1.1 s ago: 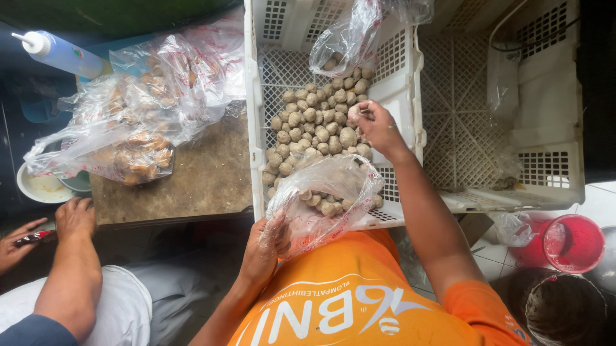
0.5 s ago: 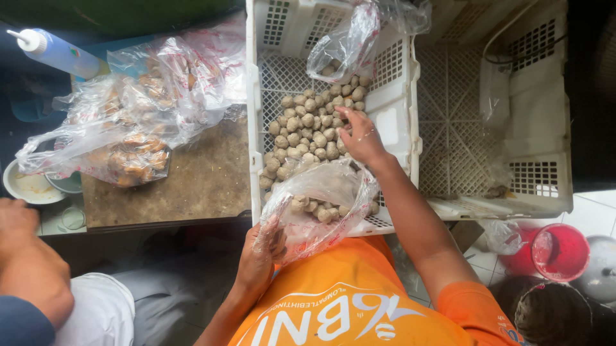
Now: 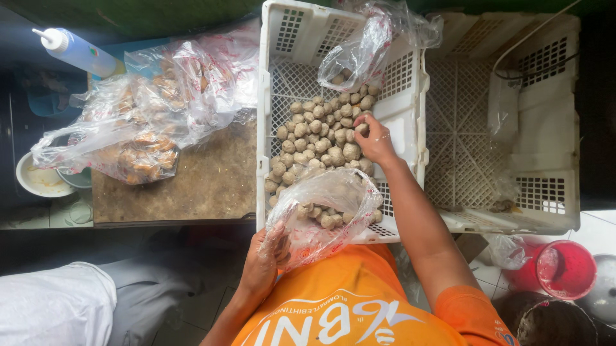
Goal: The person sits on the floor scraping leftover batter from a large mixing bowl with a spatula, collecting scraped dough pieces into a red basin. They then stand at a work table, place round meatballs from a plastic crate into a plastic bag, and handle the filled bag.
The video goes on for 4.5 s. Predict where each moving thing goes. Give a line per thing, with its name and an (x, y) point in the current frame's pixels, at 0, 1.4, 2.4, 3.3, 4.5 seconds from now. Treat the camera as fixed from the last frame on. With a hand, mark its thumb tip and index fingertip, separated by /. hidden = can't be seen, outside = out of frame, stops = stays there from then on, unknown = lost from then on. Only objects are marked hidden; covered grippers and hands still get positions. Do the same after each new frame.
left hand: (278, 226)/(282, 243) (275, 218)/(277, 236) (277, 212)/(281, 228) (279, 217)/(280, 235) (285, 217)/(289, 233)
right hand: (346, 130)/(350, 119) (344, 130)/(347, 121) (323, 231)/(313, 190) (337, 142)/(348, 126) (326, 140)/(322, 134)

